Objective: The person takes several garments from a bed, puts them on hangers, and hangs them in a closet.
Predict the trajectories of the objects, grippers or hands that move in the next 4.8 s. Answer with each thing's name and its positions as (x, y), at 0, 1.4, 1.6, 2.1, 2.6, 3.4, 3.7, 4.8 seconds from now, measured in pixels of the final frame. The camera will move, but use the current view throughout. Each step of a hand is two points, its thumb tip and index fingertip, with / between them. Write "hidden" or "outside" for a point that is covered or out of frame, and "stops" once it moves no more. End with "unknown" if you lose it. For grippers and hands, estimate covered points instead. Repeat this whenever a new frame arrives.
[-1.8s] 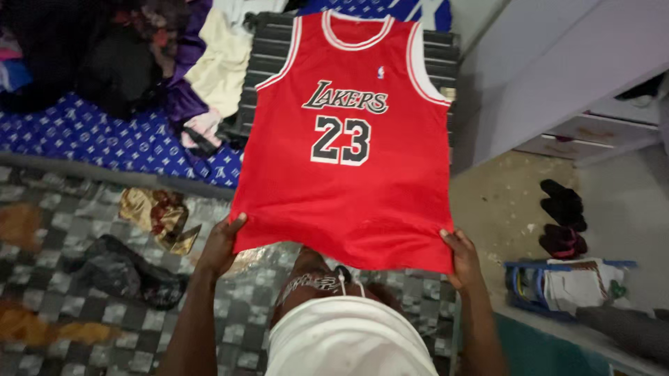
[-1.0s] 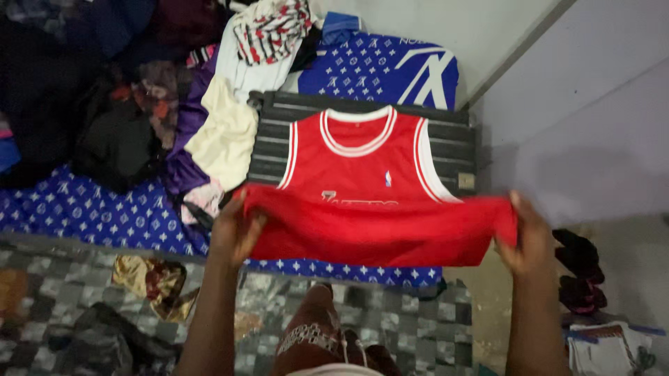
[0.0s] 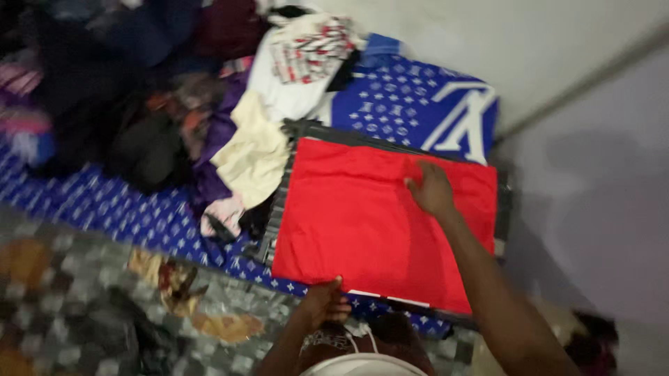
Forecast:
red Lakers basketball jersey: (382, 225) (386, 223) (390, 230) (407, 247) (418, 164) (396, 219) (395, 220) (400, 230)
left hand: (336, 275)/(342, 292) (330, 245)/(344, 241) (330, 244)/(340, 246) (331, 194)/(326, 185) (339, 157)/(324, 129) (325, 224)/(326, 223) (327, 216)/(321, 217) (337, 208)/(322, 195)
right hand: (409, 183)/(420, 165) (420, 205)/(428, 187) (431, 203)/(430, 194) (503, 199)/(497, 185) (528, 223)/(527, 203) (457, 263)/(472, 247) (451, 256)/(471, 247) (418, 234)/(429, 216)

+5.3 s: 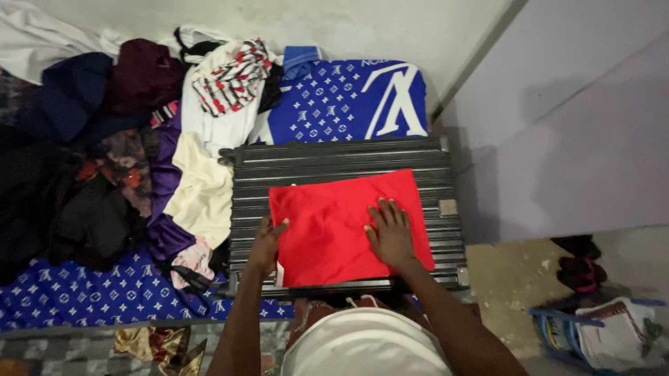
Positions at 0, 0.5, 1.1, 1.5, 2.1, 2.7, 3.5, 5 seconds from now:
red Lakers basketball jersey: (348, 228) (388, 207) (387, 213) (392, 213) (406, 256) (502, 304) outside outside
left hand: (286, 222)/(286, 217) (399, 190)/(384, 174) (371, 239)/(341, 224) (380, 244)/(378, 234) (412, 280)/(420, 279) (403, 281)/(421, 271) outside outside
right hand: (367, 229)/(372, 208) (431, 196)/(412, 196) (412, 217)/(422, 200) (425, 218)/(432, 203) (443, 260)/(434, 254) (571, 319)/(546, 287) outside outside

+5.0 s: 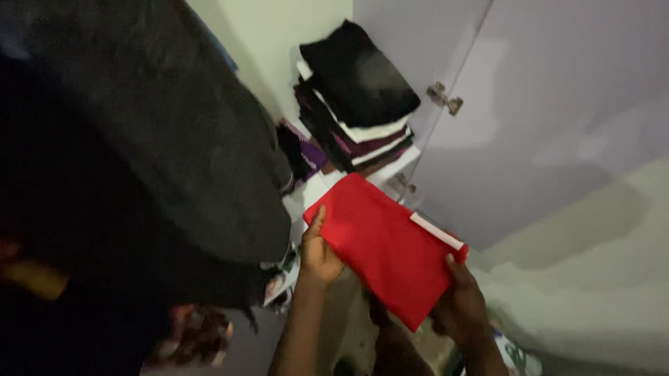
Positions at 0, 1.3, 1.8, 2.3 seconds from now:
red Lakers basketball jersey: (385, 248) (350, 81) (371, 92) hidden
left hand: (318, 207)/(344, 199) (365, 107)/(337, 77) (339, 154)/(322, 145) outside
right hand: (454, 260)/(433, 256) (336, 58)/(345, 49) (336, 110)/(341, 94) (258, 274)/(245, 276)

